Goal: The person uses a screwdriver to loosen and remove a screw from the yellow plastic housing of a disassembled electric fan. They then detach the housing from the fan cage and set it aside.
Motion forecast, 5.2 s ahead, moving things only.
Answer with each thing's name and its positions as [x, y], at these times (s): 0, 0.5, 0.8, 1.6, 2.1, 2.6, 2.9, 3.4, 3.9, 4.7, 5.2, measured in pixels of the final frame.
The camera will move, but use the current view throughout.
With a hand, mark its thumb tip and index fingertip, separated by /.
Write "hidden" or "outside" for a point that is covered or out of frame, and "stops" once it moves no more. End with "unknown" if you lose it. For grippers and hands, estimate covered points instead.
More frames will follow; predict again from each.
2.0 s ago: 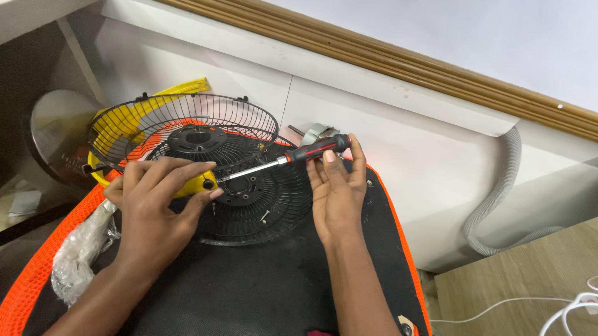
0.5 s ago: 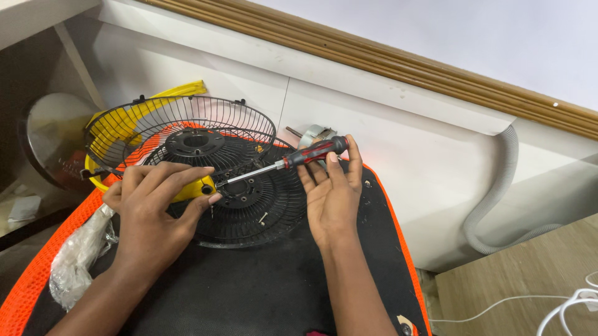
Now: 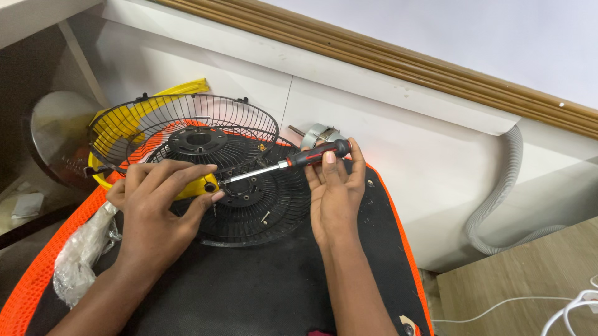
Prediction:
red and black screwdriver: [292, 161] [292, 161] [292, 160] [290, 162] [291, 161] [292, 161] [293, 161] [293, 161] [304, 160] [316, 167] [317, 168]
black wire fan cage with yellow plastic housing: [173, 142] [173, 141] [173, 141] [174, 142] [174, 143] [174, 142] [173, 142] [175, 141] [181, 144] [189, 145] [189, 145]
left hand: [218, 199]/[210, 170] [218, 200]/[210, 172] [218, 199]/[210, 171] [218, 198]/[210, 169] [219, 198]/[209, 170] [217, 198]/[210, 170] [218, 200]/[210, 171] [217, 198]/[211, 170] [232, 195]/[227, 165] [247, 203]/[243, 177] [251, 206]/[250, 179]
right hand: [327, 153]/[349, 139] [329, 148]/[352, 135] [329, 150]/[352, 135] [327, 155]/[343, 142] [329, 157]/[349, 141] [327, 150]/[350, 135] [331, 149]/[351, 132] [331, 152]/[353, 138] [343, 156]/[361, 141] [353, 154]/[374, 142] [353, 155]/[369, 144]

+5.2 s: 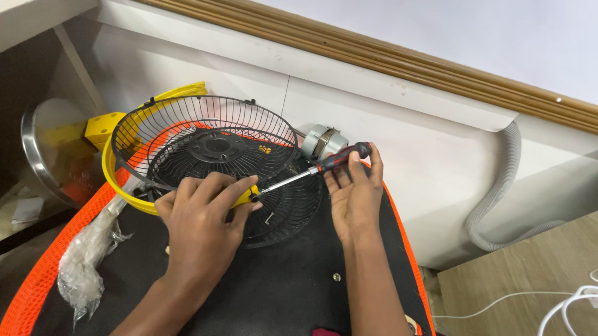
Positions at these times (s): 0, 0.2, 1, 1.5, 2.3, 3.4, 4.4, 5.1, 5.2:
left hand: [257, 207]/[255, 181] [253, 212]/[253, 184] [245, 204]/[241, 178] [244, 202]/[236, 176] [243, 203]/[238, 179] stops
right hand: [356, 154]/[370, 143] [357, 157]/[371, 140] [360, 147]/[384, 133] [361, 156]/[377, 137] [361, 150]/[375, 133] [356, 152]/[371, 138] [356, 156]/[370, 140] [352, 157]/[367, 145] [352, 160]/[366, 144]

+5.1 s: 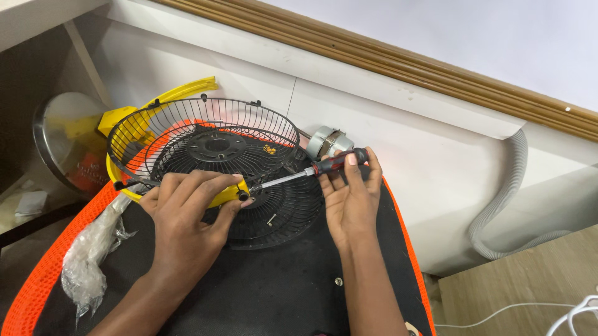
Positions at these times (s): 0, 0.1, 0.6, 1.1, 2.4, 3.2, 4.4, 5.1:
right hand: [352, 158]/[367, 146] [352, 161]/[366, 145] [355, 159]/[362, 147] [368, 158]/[370, 146] [352, 156]/[370, 144] [352, 159]/[363, 145] [350, 162]/[359, 145] [348, 163]/[362, 149]

